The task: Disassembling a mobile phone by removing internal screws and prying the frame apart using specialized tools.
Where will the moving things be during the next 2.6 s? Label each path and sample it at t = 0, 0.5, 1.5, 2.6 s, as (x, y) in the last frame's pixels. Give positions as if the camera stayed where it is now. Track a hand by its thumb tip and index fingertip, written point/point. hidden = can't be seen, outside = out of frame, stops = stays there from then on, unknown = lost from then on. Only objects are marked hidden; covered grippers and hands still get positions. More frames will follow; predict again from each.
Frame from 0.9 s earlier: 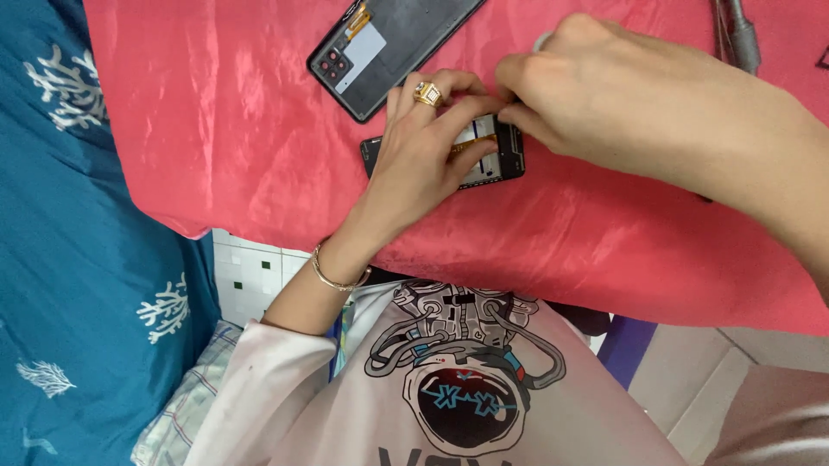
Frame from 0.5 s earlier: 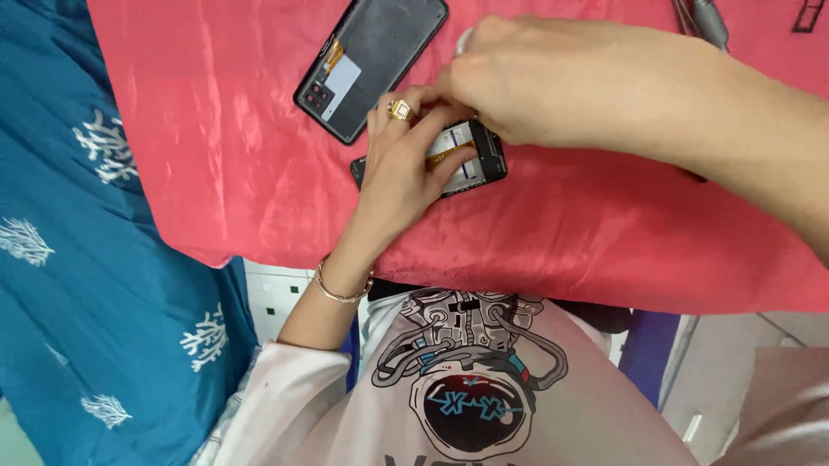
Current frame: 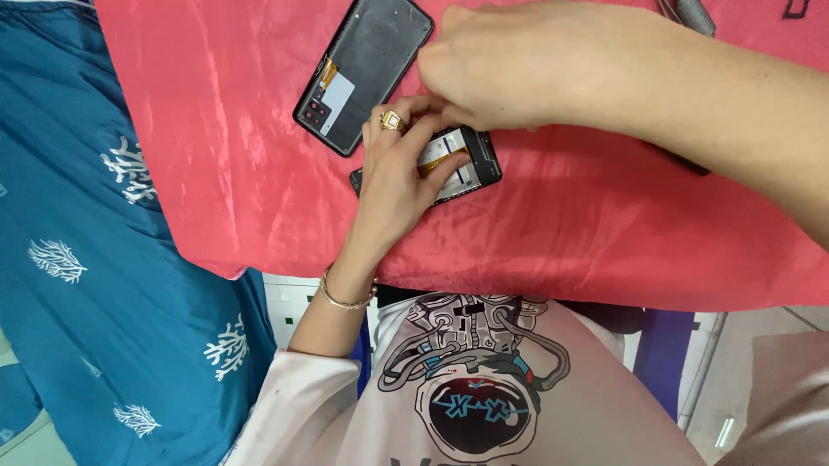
opened black phone body with orange ribbon cable: (430, 168) (432, 167) (475, 119) (543, 142)
left hand: (465, 161)/(460, 122) (468, 159)/(461, 123) (516, 157)/(472, 53) (432, 144)/(422, 108)
right hand: (454, 110)/(463, 100) (469, 110)/(469, 111) (541, 169)/(537, 57) (575, 152)/(558, 175)

